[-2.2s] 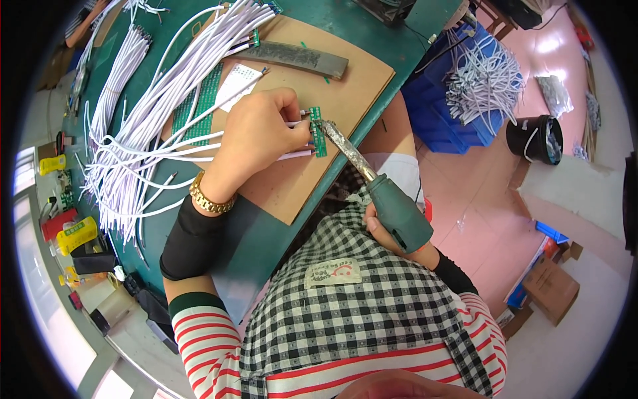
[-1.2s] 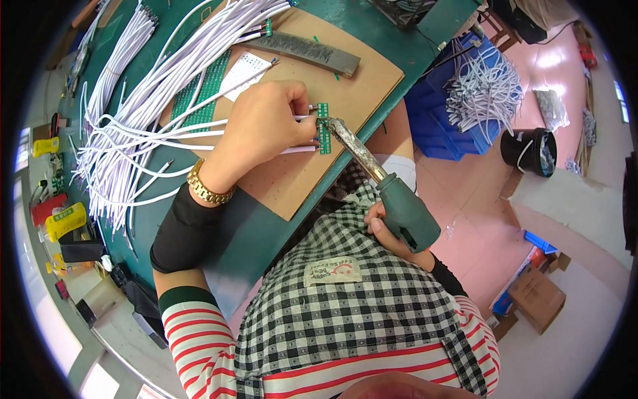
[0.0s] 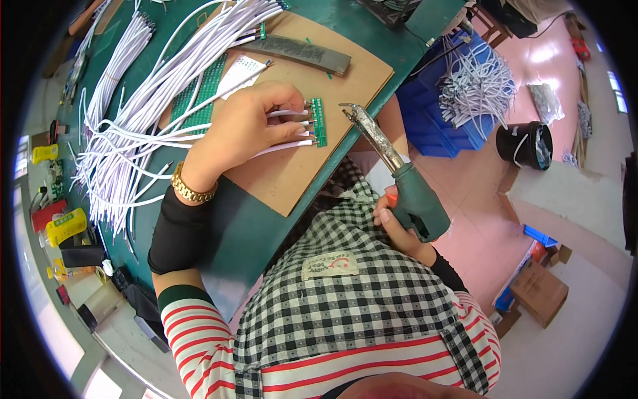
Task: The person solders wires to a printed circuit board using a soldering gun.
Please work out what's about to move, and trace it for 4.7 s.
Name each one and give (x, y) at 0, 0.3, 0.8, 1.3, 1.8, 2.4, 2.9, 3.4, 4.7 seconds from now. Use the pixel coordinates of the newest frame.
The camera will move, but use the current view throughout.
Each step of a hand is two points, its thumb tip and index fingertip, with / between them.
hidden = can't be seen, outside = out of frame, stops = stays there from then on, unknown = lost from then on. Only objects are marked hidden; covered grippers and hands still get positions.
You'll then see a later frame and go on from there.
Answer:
green soldering gun: (413, 188) (414, 190) (404, 197) (402, 196) (397, 198) (406, 201) (411, 195) (416, 189) (415, 191)
left hand: (299, 126)/(295, 112) (303, 128)/(302, 116) (303, 125)/(305, 116) (304, 128)/(310, 117) (303, 123)/(305, 117) (306, 124)/(307, 116) (303, 123)/(306, 115) (299, 125)/(303, 116) (305, 126)/(299, 119)
right hand: (380, 212)/(381, 191) (382, 213)/(384, 190) (375, 221)/(373, 214) (375, 220)/(375, 203) (372, 220)/(372, 216) (373, 220)/(373, 209) (380, 217)/(378, 203) (385, 212)/(388, 187) (382, 216)/(387, 190)

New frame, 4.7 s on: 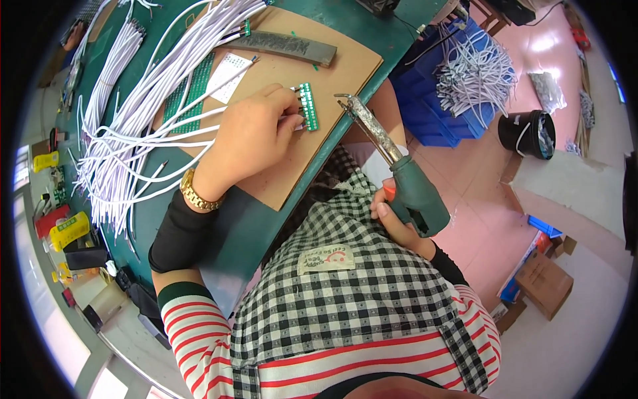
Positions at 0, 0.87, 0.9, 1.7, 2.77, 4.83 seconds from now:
green soldering gun: (411, 182) (396, 188) (396, 188) (411, 193) (411, 182) (485, 119)
right hand: (377, 207)/(381, 181) (368, 216)/(367, 210) (368, 216)/(366, 210) (373, 214)/(372, 202) (381, 205)/(382, 178) (441, 135)/(450, 107)

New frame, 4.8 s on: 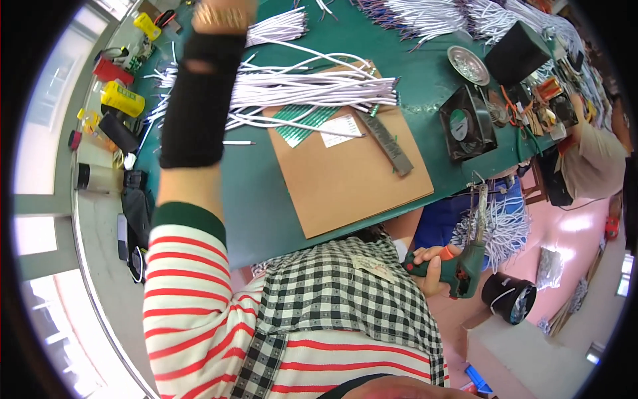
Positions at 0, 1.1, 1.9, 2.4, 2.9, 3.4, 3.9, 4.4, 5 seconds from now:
green soldering gun: (469, 261) (431, 272) (419, 262) (427, 267) (428, 267) (429, 268) (418, 251) (405, 246) (378, 232)
green circuit board strip with white wires attached: hidden (282, 198) (282, 198) (282, 198) (264, 183) (315, 209) (274, 201) (269, 193) (269, 193)
white wire: hidden hidden (179, 207) (169, 206) (162, 193) (194, 190) (189, 203) (178, 212) (177, 211)
right hand: (436, 257)/(452, 243) (398, 274)/(412, 255) (387, 269)/(399, 249) (396, 273)/(406, 255) (397, 271)/(406, 253) (399, 271)/(411, 253) (385, 264)/(398, 242) (374, 262)/(386, 239) (345, 254)/(353, 230)

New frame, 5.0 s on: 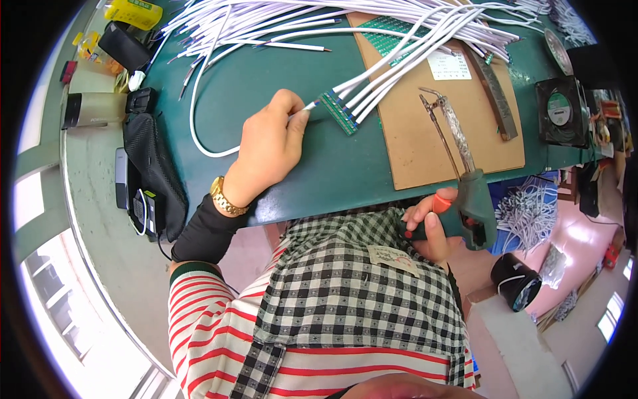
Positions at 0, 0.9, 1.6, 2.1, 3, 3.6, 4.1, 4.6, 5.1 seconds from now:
green soldering gun: (473, 198) hidden (476, 155) (475, 158) (466, 173) (435, 209) (432, 206) (421, 207) (420, 208)
green circuit board strip with white wires attached: (338, 113) (408, 152) (356, 129) stops
white wire: (194, 135) (218, 130) (370, 203) (388, 173) (205, 133) stops
left hand: (305, 116)/(300, 111) (405, 109)/(402, 97) (397, 173)/(392, 183) (393, 172)/(394, 182) (316, 131)/(314, 127) (326, 131)/(322, 128) stops

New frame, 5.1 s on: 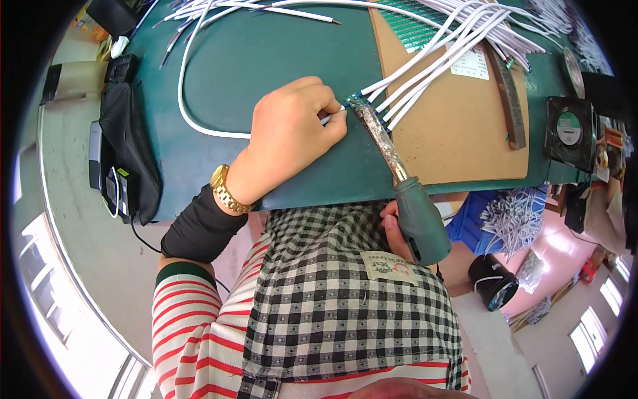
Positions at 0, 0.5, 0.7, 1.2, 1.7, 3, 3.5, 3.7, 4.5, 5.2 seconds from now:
green soldering gun: (417, 207) (427, 210) (434, 213) (421, 204) (439, 212) (466, 210) (475, 218) (481, 212) (481, 217) (493, 177)
white wire: hidden hidden hidden hidden hidden hidden (126, 43) (162, 79) (186, 146) (212, 188)
left hand: (336, 112)/(329, 115) (337, 116)/(332, 118) (333, 119)/(327, 124) (338, 115)/(335, 113) (337, 115)/(336, 110) outside (232, 20)/(242, 10) (293, 76)/(293, 58) (374, 134)/(371, 138) (401, 193)/(390, 191)
right hand: (382, 221)/(389, 204) (396, 213)/(395, 211) (397, 216)/(397, 212) (396, 209)/(396, 207) (401, 216)/(402, 201) (428, 213)/(444, 196) (436, 216)/(454, 200) (442, 210)/(461, 191) (436, 219)/(457, 198) (428, 192)/(457, 158)

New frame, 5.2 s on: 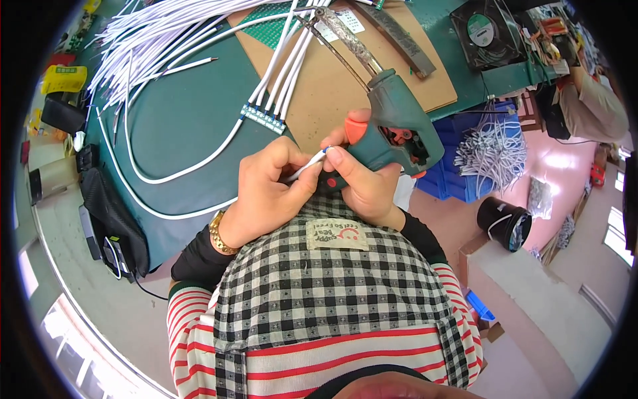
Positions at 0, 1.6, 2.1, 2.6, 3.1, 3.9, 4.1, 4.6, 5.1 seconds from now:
green soldering gun: (395, 110) (412, 132) (407, 166) (381, 192) (384, 194) (401, 186) (410, 182) (404, 174) (420, 163)
white wire: (159, 214) (140, 219) (141, 218) (144, 218) (147, 219) (144, 219) (142, 219) (160, 229) (160, 229)
left hand: (315, 166)/(304, 168) (270, 150)/(262, 154) (271, 146)/(260, 155) (268, 143)/(257, 150) (269, 148)/(260, 153) (267, 143)/(259, 150) (268, 142)/(260, 148) outside outside
right hand: (332, 153)/(351, 111) (362, 163)/(374, 131) (362, 188)/(373, 154) (356, 216)/(356, 195) (358, 214)/(359, 199) (364, 203)/(366, 182) (370, 200)/(375, 176) (370, 197)/(376, 172) (384, 181)/(396, 159)

